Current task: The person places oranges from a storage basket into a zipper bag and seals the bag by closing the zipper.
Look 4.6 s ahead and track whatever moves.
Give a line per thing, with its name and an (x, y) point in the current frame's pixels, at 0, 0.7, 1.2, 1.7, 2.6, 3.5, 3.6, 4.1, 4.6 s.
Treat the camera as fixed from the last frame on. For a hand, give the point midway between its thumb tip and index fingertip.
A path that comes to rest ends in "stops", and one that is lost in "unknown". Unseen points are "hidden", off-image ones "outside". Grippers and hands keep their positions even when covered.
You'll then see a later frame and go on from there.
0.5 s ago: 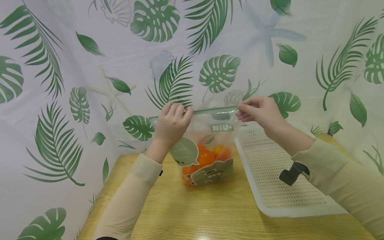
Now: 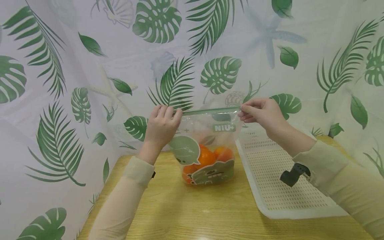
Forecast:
left hand: (185, 112) (176, 113) (171, 115) (167, 116) (165, 118) (169, 125) (172, 128) (178, 133) (179, 133)

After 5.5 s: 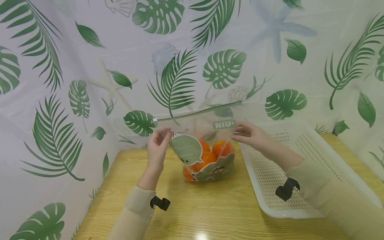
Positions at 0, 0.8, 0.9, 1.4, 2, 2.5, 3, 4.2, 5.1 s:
clear zipper bag of oranges: (205, 144) (206, 145) (206, 145) (206, 146) (205, 149) (207, 161) (208, 170) (206, 168) (202, 169)
left hand: (179, 131) (183, 142) (184, 143) (185, 143) (182, 142) (184, 151) (185, 159) (192, 166) (192, 174)
right hand: (235, 132) (234, 133) (235, 133) (233, 133) (236, 134) (239, 144) (238, 151) (233, 149) (223, 167)

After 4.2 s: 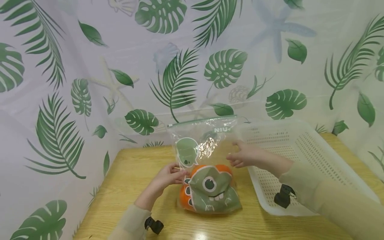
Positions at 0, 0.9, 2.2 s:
right hand: (233, 149) (224, 166) unknown

